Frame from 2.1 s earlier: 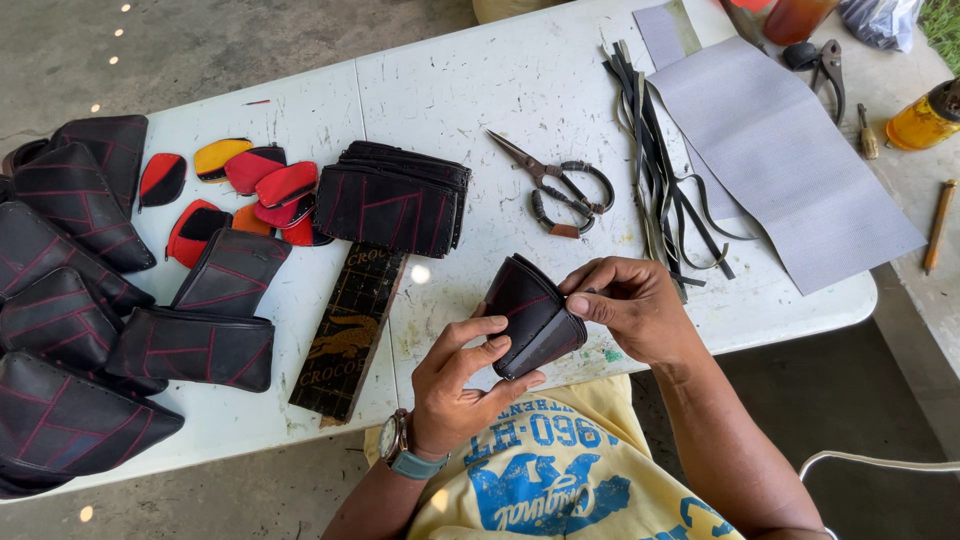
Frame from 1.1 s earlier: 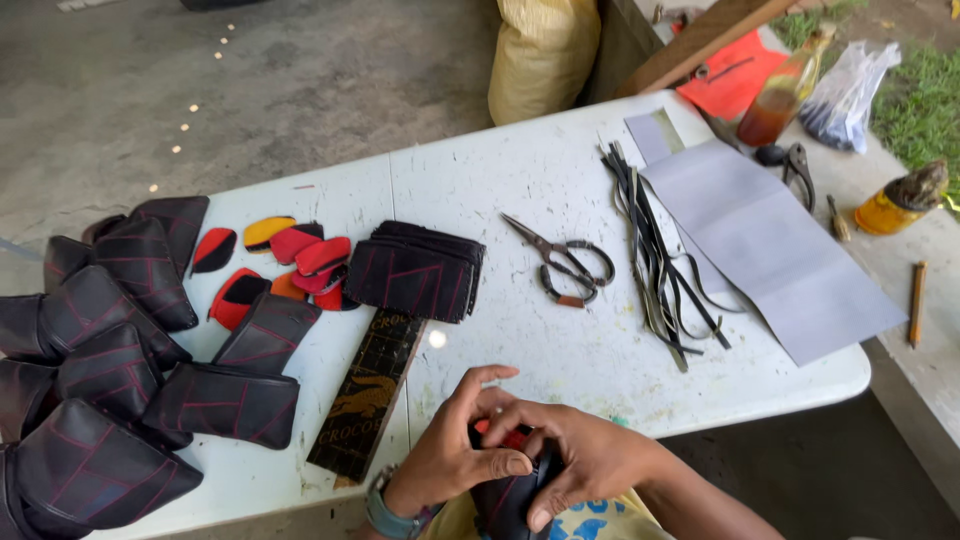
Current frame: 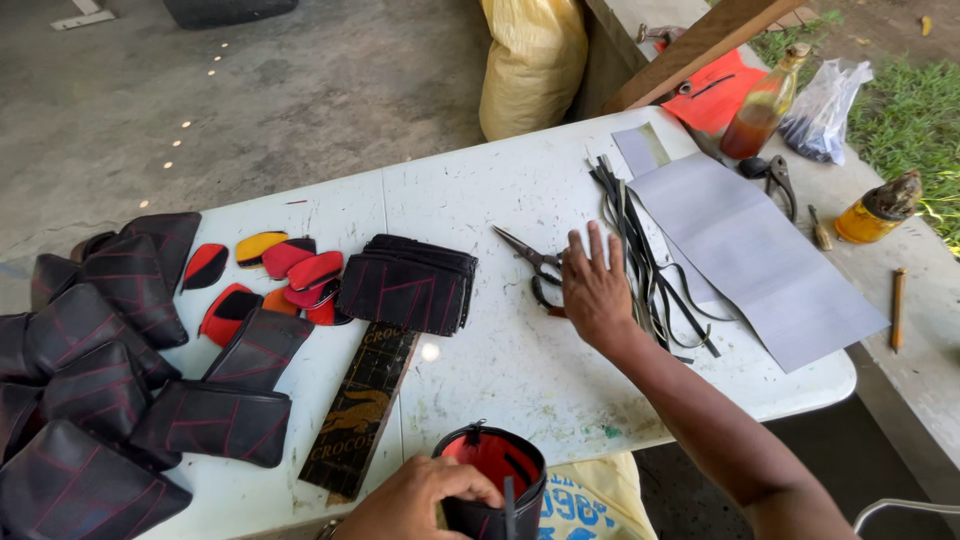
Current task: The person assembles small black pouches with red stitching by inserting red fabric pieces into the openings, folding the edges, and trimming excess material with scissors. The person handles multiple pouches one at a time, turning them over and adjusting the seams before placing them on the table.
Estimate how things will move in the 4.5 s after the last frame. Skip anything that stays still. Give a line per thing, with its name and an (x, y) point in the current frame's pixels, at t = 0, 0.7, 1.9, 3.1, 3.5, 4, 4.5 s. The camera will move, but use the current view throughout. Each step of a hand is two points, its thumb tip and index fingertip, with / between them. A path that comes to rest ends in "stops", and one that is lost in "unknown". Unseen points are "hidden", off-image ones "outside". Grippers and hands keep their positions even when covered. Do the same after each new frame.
black pouch with red stitching and lining: (492, 483) (480, 458) (533, 269) (544, 291) (539, 293) (529, 395) (514, 331)
metal scissors: (540, 266) (539, 257) (639, 275) (636, 295) (638, 303) (580, 235) (579, 229)
left hand: outside/(493, 498) (466, 504)/(466, 465) (520, 283)/(530, 261) (540, 292)/(553, 273) (536, 293)/(544, 272) (476, 377)/(506, 371) (547, 358)/(545, 315)
right hand: (566, 288)/(561, 244) (564, 279)/(562, 266) (644, 302)/(660, 277) (636, 316)/(665, 305) (641, 308)/(654, 305) (607, 254)/(605, 239) (577, 311)/(539, 273)

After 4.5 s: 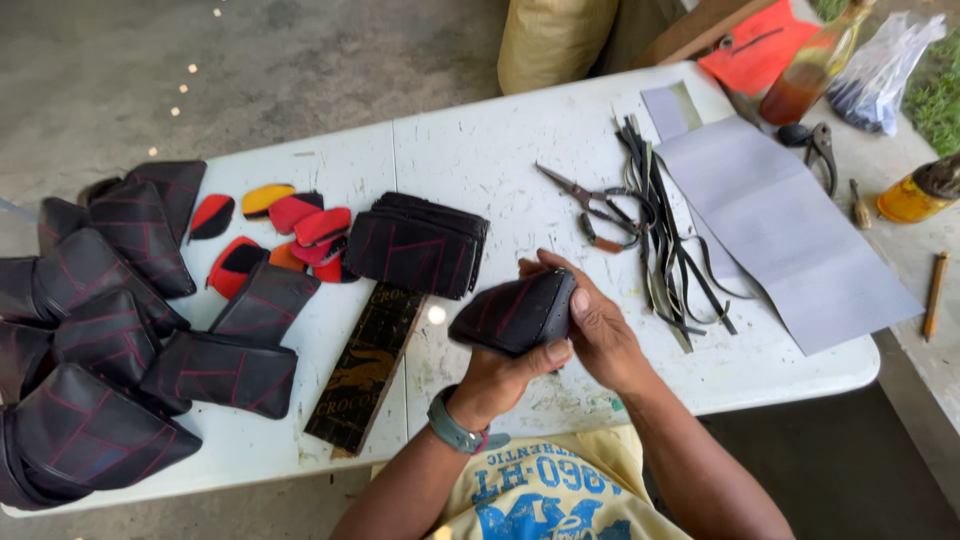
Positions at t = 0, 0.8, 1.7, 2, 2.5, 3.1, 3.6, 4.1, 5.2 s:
black pouch with red stitching and lining: (518, 312) (499, 291) (364, 281) (398, 302) (400, 306) (459, 311) (485, 299) (499, 289) (479, 314)
left hand: (551, 341)/(552, 296) (498, 294)/(539, 266) (380, 292)/(376, 258) (417, 316)/(410, 276) (403, 304)/(403, 280) (497, 325)/(498, 291) (441, 306)/(516, 278) (525, 391)/(528, 317) (511, 333)/(520, 306)
right hand: (585, 294)/(547, 251) (530, 267)/(526, 229) (470, 447)/(451, 407) (561, 262)/(560, 225) (546, 295)/(555, 247) (520, 278)/(486, 262) (470, 345)/(528, 231) (537, 360)/(531, 252) (536, 283)/(498, 275)

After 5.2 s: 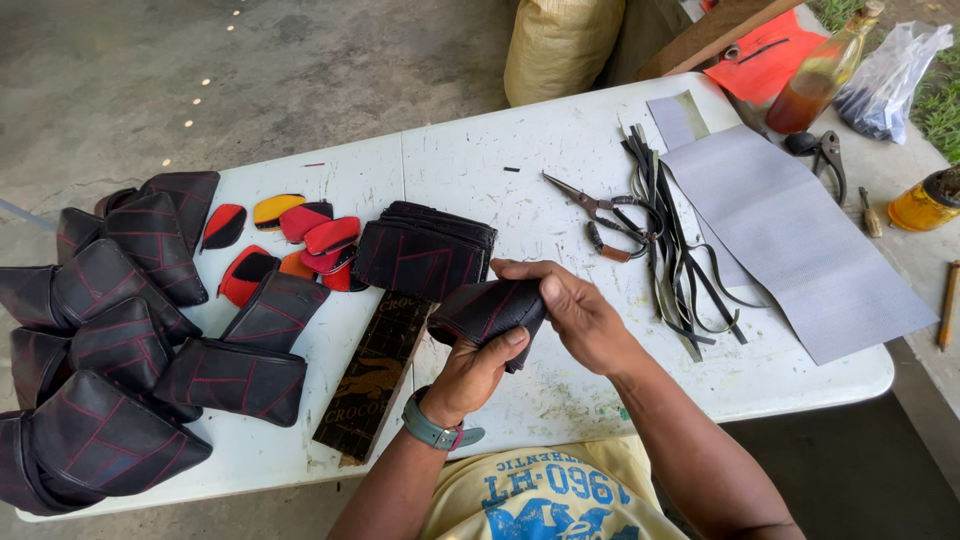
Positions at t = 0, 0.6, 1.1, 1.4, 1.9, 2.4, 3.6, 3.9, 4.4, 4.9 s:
black pouch with red stitching and lining: (487, 314) (500, 301) (505, 311) (496, 301) (491, 315) (460, 308) (493, 376) (497, 368) (511, 356) (513, 335)
left hand: (518, 334)/(527, 308) (479, 284)/(531, 267) (468, 281)/(541, 274) (498, 300)/(531, 269) (514, 314)/(534, 286) (536, 349)/(535, 309) (515, 364)/(515, 313) (522, 375)/(519, 316) (491, 348)/(510, 326) (499, 341)/(516, 321)
right hand: (544, 283)/(507, 276) (510, 279)/(514, 237) (513, 316)/(526, 236) (502, 305)/(541, 232) (539, 248)/(512, 253) (563, 273)/(517, 257) (550, 283)/(512, 266) (543, 296)/(533, 235) (553, 281)/(518, 254) (548, 289)/(528, 259)

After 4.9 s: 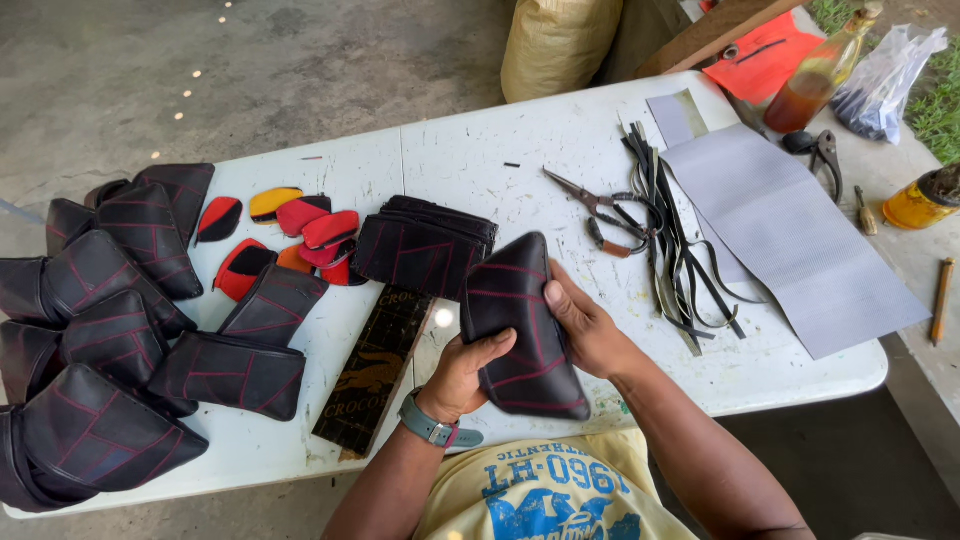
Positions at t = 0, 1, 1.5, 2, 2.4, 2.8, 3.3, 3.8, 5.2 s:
black pouch with red stitching and lining: (519, 330) (521, 302) (511, 303) (509, 303) (511, 296) (509, 290) (506, 291) (498, 291) (520, 330)
left hand: (505, 336)/(521, 315) (525, 369)/(540, 327) (511, 346)/(531, 321) (508, 337)/(522, 309) (516, 343)/(524, 311) (517, 347)/(526, 312) (538, 362)/(547, 338) (525, 362)/(537, 335) (491, 307)/(538, 300)
right hand: (556, 283)/(535, 253) (560, 290)/(541, 255) (562, 294)/(533, 267) (560, 288)/(522, 271) (560, 293)/(527, 271) (557, 306)/(530, 270) (563, 307)/(531, 279) (581, 329)/(533, 276) (595, 300)/(535, 274)

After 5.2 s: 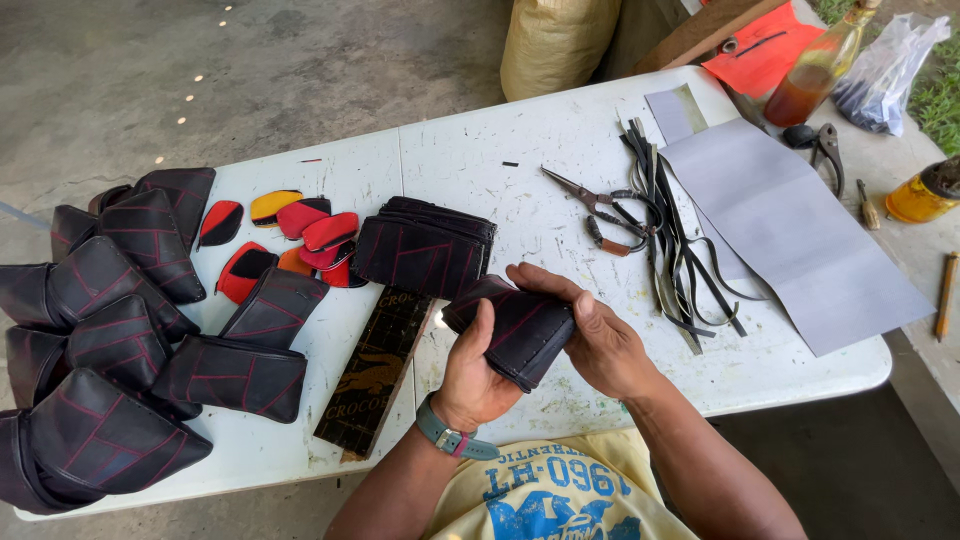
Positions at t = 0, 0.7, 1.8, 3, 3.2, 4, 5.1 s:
black pouch with red stitching and lining: (513, 327) (523, 301) (484, 282) (501, 310) (500, 316) (519, 335) (510, 309)
left hand: (485, 305)/(532, 298) (502, 313)/(554, 284) (509, 362)/(519, 314) (504, 356)/(519, 319) (501, 352)/(515, 319) (497, 307)/(523, 295) (493, 315)/(514, 301)
right hand: (586, 296)/(527, 272) (520, 334)/(573, 231) (559, 348)/(521, 271) (539, 302)/(512, 282) (539, 301)/(511, 287) (550, 268)/(527, 253) (556, 297)/(531, 291)

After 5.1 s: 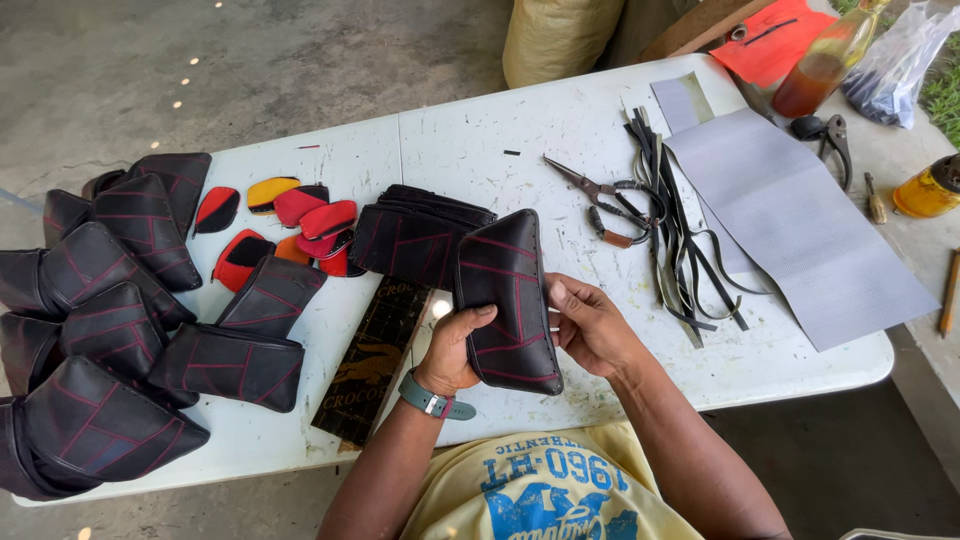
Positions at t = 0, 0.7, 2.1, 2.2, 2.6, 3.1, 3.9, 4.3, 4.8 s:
black pouch with red stitching and lining: (507, 303) (454, 255) (481, 270) (484, 272) (520, 297) (535, 288) (535, 288) (516, 315) (524, 286)
black pouch with red stitching: (231, 364) (231, 364) (236, 364) (236, 360) (227, 351) (281, 332) (278, 321) (289, 323) (312, 332)
black pouch with red stitching: (271, 297) (271, 297) (271, 297) (271, 297) (271, 297) (355, 293) (371, 282) (383, 287) (412, 305)
left hand: (490, 309)/(511, 295) (440, 271)/(444, 235) (256, 367)/(208, 389) (253, 356)/(218, 374) (256, 353)/(210, 358) (316, 353)/(263, 317) (317, 333)/(274, 306) (340, 337)/(283, 297) (359, 350)/(312, 303)
right hand: (553, 290)/(528, 284) (563, 483)/(567, 436) (489, 294)/(495, 248) (492, 295)/(496, 250) (530, 313)/(551, 259) (389, 313)/(398, 276) (529, 180)/(553, 127) (521, 326)/(547, 286) (531, 310)/(541, 267)

